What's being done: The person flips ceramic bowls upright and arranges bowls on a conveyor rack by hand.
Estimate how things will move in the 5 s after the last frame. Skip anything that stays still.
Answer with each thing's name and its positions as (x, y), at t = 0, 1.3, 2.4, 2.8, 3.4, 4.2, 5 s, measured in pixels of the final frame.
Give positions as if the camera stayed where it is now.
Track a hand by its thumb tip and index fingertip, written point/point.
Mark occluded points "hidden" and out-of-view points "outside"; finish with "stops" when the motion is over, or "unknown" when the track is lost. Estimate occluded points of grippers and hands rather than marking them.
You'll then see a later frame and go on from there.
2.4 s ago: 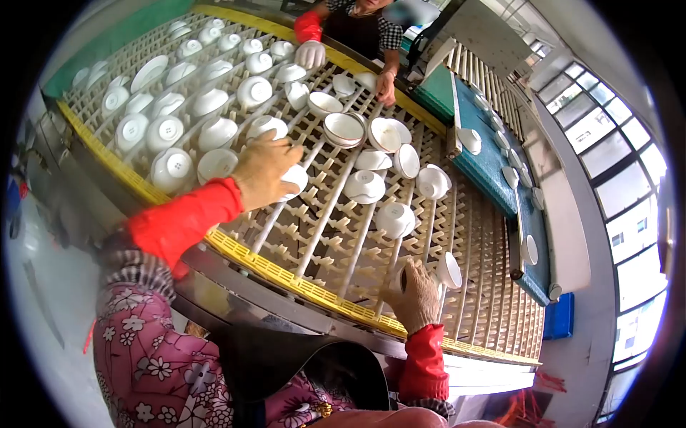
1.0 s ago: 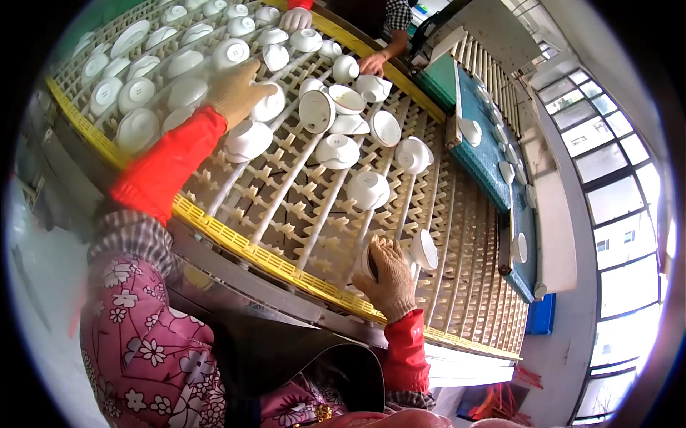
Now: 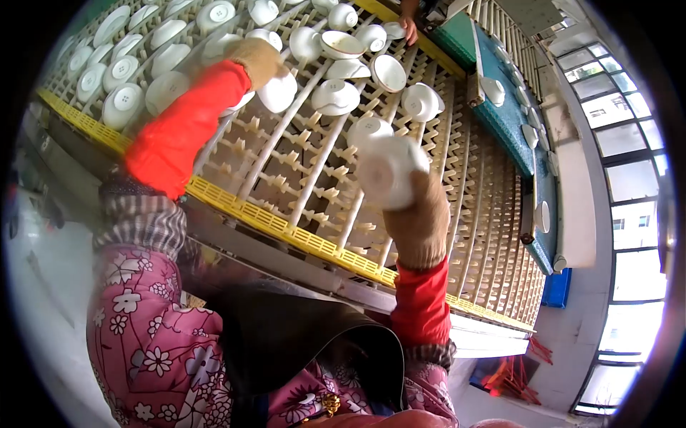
white ceramic bowl: (388, 171) (310, 133) stops
white ceramic bowl: hidden (430, 198) (324, 157) stops
white ceramic bowl: (420, 103) (420, 103) (420, 103) (420, 103) (425, 100) (426, 115) (408, 107)
left hand: (284, 71)/(275, 67) (306, 81)/(331, 61) (331, 80)/(306, 61) (390, 174)/(394, 134) (438, 158)/(445, 128) (459, 136)/(462, 134) (423, 152)/(420, 125)
right hand: (413, 172)/(393, 150) (430, 213)/(429, 214) (428, 237)/(425, 224) (431, 243)/(427, 228) (431, 251)/(424, 238) (432, 256)/(424, 241) (436, 271)/(430, 252)

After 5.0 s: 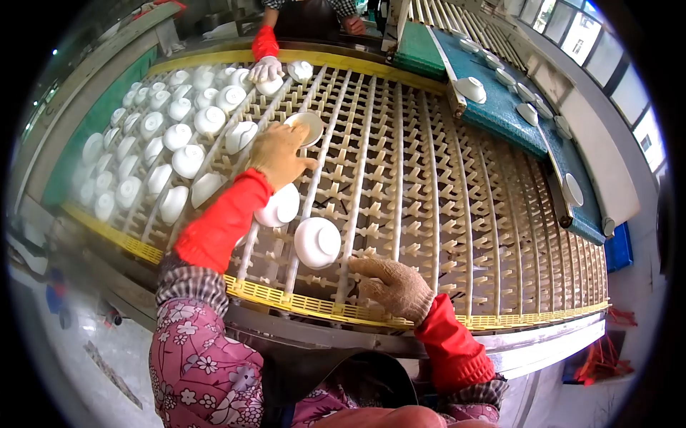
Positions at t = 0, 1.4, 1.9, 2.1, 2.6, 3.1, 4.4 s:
white ceramic bowl: (304, 128) (303, 149) (303, 149) (304, 149) (301, 146) stops
left hand: (312, 160)/(300, 138) (327, 162)/(314, 138) (327, 160)/(313, 137) (327, 158)/(313, 136) (325, 151)/(309, 141) (315, 148)/(297, 142) (316, 222)/(291, 223)
right hand: (365, 286)/(351, 264) (400, 293)/(390, 278) (408, 302)/(395, 282) (414, 300)/(400, 285) (425, 303)/(409, 285) (443, 293)/(433, 275) (453, 284)/(444, 271)

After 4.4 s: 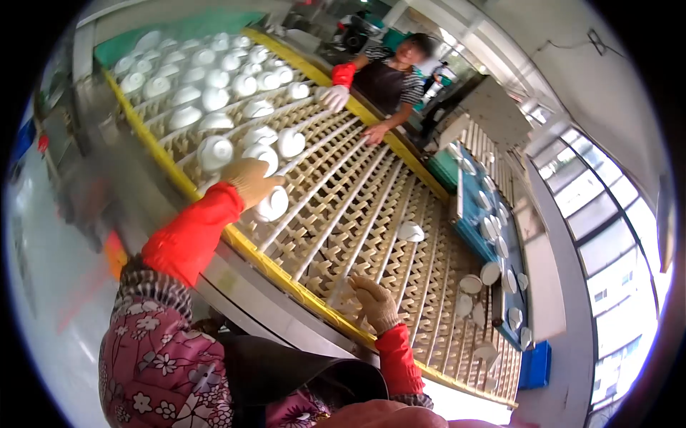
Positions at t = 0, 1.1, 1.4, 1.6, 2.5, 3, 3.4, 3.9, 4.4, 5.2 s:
white ceramic bowl: hidden hidden hidden hidden (479, 316) (473, 322) (425, 289) (355, 226) stops
white ceramic bowl: hidden hidden hidden hidden (465, 263) (465, 263) (465, 263) (465, 263) (459, 259) (422, 297)
left hand: (279, 182)/(261, 177) (279, 172)/(265, 158) (336, 270)/(319, 250) (371, 285)/(362, 275) (355, 282)/(354, 266) (355, 281)/(349, 265) (356, 280)/(345, 266) (357, 277)/(346, 264) (355, 273)/(345, 260) (397, 309)/(415, 280)
right hand: (357, 292)/(353, 281) (356, 287)/(353, 276) (356, 289)/(352, 279) (364, 287)/(360, 280) (473, 321)/(482, 318) (465, 317)/(466, 318) (436, 286)/(431, 281) (437, 284)/(436, 278) (457, 268)/(462, 264) (456, 272)/(463, 263)

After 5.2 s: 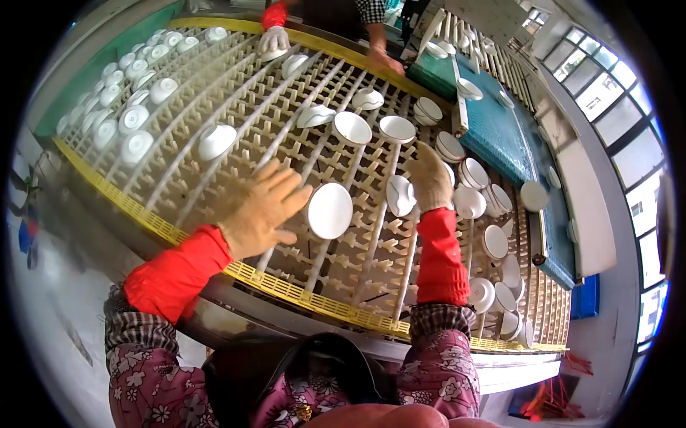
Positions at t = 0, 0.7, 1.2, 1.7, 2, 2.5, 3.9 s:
white ceramic bowl: (329, 210) (315, 195) (225, 183) (219, 175) stops
white ceramic bowl: hidden (472, 227) (346, 182) (292, 161) (292, 161) (293, 158) (284, 167)
white ceramic bowl: hidden hidden (453, 268) (449, 252) (435, 272) (328, 193) (328, 193)
left hand: (291, 234)/(301, 185) (311, 229)/(297, 212) (231, 147)/(224, 156) (284, 182)/(268, 162) (295, 189)/(286, 143) (295, 186)/(279, 176) (362, 146)/(360, 139)
right hand: (409, 162)/(422, 146) (443, 216)/(446, 215) (368, 175)/(342, 163) (429, 239)/(443, 224) (428, 260)/(431, 247) (427, 219)/(438, 187) (474, 244)/(482, 237)

